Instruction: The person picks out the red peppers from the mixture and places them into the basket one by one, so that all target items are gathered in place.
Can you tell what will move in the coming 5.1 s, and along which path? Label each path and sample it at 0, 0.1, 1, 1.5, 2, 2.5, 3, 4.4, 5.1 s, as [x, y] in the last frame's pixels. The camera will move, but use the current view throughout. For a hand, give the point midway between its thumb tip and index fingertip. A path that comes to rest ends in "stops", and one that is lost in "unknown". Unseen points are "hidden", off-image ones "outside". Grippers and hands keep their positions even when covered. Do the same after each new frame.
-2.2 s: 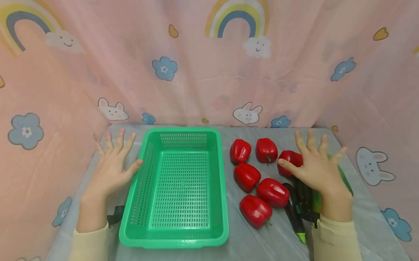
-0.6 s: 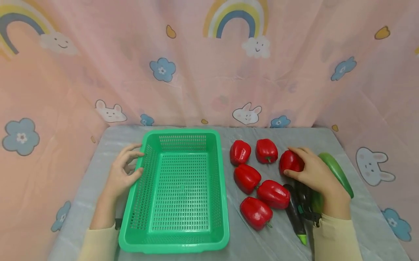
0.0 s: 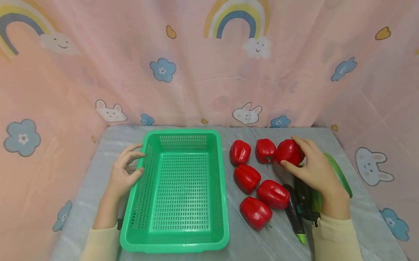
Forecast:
red bell pepper: [290, 153] [289, 151] [260, 144] [239, 139] [220, 136] [201, 135] [184, 136] [162, 144] [163, 150]
right hand: [295, 151] [293, 149] [263, 143] [245, 137] [225, 135] [206, 133] [189, 134] [166, 143] [166, 149]

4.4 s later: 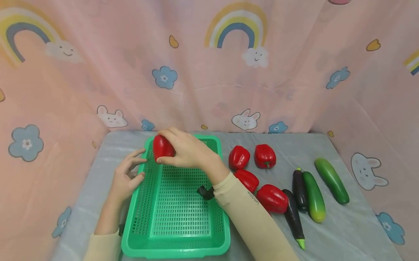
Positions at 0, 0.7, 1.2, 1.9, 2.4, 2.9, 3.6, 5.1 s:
red bell pepper: [164, 149] [164, 155] [164, 158] [166, 161] [167, 163] [165, 165] stops
right hand: [168, 148] [168, 154] [167, 156] [170, 160] [170, 163] [169, 164] [170, 156] [183, 147]

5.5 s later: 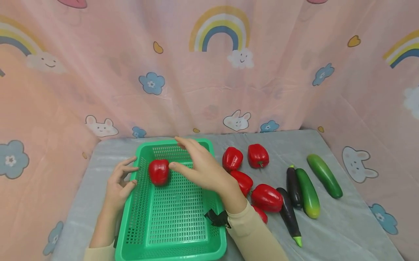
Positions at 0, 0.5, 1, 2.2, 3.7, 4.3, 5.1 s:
right hand: [182, 151] [192, 155] [216, 148] [265, 133] [263, 146] [262, 151] [263, 149]

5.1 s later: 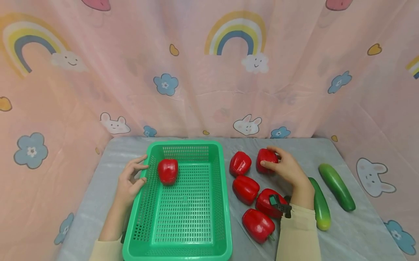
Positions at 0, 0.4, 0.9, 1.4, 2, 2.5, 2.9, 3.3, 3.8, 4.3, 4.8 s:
red bell pepper: [266, 161] [268, 158] [266, 155] [264, 154] [259, 152] [252, 152] [245, 152] [237, 154] [225, 157] [221, 155] [215, 152]
right hand: [272, 155] [273, 152] [272, 150] [270, 147] [266, 145] [257, 145] [251, 146] [244, 147] [230, 151] [226, 150] [219, 146]

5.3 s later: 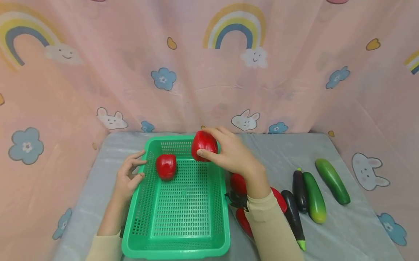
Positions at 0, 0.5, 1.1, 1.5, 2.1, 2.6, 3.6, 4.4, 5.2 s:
red bell pepper: [204, 146] [193, 146] [186, 150] [185, 154] [185, 159] [186, 162] [185, 165] stops
right hand: [209, 140] [198, 142] [190, 145] [189, 150] [190, 155] [190, 158] stops

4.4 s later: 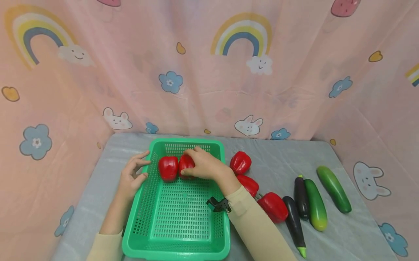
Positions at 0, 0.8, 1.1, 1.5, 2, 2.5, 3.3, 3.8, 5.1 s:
right hand: [192, 162] [192, 161] [192, 163] [193, 164] [199, 161] [207, 161] [227, 161] [240, 160] [252, 157]

